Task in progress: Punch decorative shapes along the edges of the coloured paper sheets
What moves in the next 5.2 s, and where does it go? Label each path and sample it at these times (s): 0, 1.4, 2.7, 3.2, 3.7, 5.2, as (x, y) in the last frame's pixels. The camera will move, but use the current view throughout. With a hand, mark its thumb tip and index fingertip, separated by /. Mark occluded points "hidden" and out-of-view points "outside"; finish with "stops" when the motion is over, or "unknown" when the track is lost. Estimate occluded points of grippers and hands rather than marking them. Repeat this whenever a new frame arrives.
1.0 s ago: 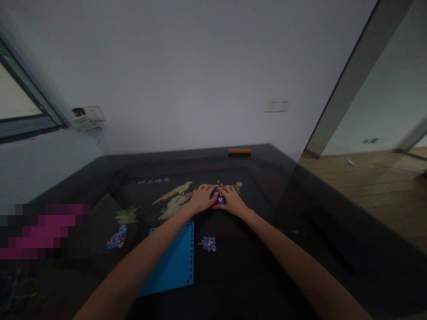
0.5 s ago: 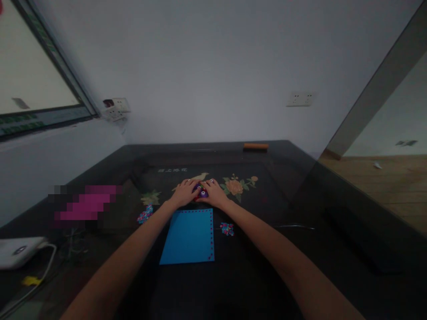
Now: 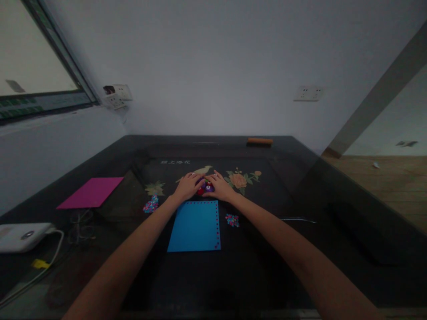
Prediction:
left hand: (204, 181)/(205, 175) (204, 192)/(204, 177) (240, 314)/(230, 308) (243, 316)/(236, 307) (244, 308)/(238, 304) (244, 304)/(238, 301)
right hand: (202, 197)/(202, 177) (243, 212)/(240, 206) (241, 292)/(253, 294) (239, 294)/(248, 292) (239, 282)/(249, 287) (239, 284)/(248, 287)

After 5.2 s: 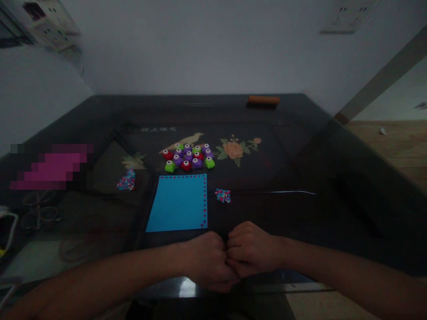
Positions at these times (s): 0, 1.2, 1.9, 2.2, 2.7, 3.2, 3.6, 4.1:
left hand: (231, 279)/(225, 275) (231, 283)/(224, 278) (229, 281)/(221, 276) (232, 273)/(222, 273) (235, 269)/(222, 271) (234, 271)/(222, 271) (235, 276)/(222, 274) (172, 180)/(175, 177)
right hand: (225, 265)/(236, 264) (225, 265)/(238, 265) (226, 263)/(239, 264) (227, 259)/(242, 264) (229, 257)/(245, 262) (228, 260)/(244, 262) (230, 256)/(246, 260) (215, 189)/(217, 194)

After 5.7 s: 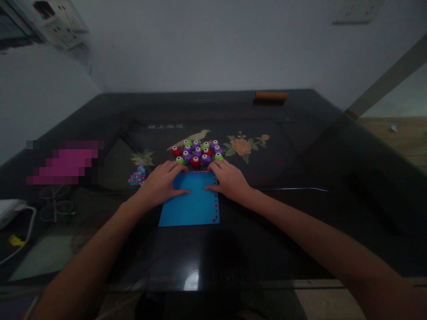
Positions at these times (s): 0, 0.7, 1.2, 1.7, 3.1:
blue paper sheet: (191, 197) (190, 195) (192, 188) (199, 177) hidden
left hand: (189, 192)/(187, 174) (178, 172)/(175, 172) (171, 161)/(170, 166) (191, 194)/(192, 177) unknown
right hand: (206, 188)/(209, 172) (207, 184)/(210, 172) (213, 165)/(222, 171) (222, 152)/(229, 157) (228, 150)/(229, 153)

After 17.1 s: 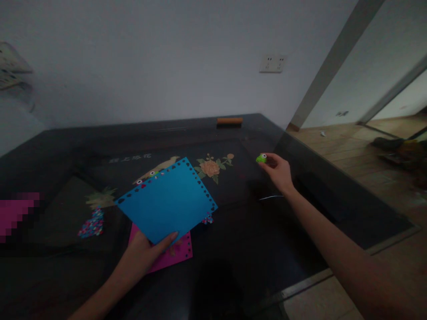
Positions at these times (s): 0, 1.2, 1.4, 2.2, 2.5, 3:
blue paper sheet: (169, 201) (188, 204) (211, 204) (260, 205) stops
green craft punch: (261, 159) (254, 168) stops
left hand: (174, 228)/(166, 218) (188, 235)/(187, 231) (208, 235)/(205, 239) (246, 250)/(253, 239) (245, 251)/(253, 231) (247, 251)/(254, 230)
right hand: (258, 164)/(260, 158) (255, 166)/(256, 159) (254, 172)/(248, 171) (268, 192)/(268, 189) (266, 192)/(266, 184) (269, 193)/(266, 183)

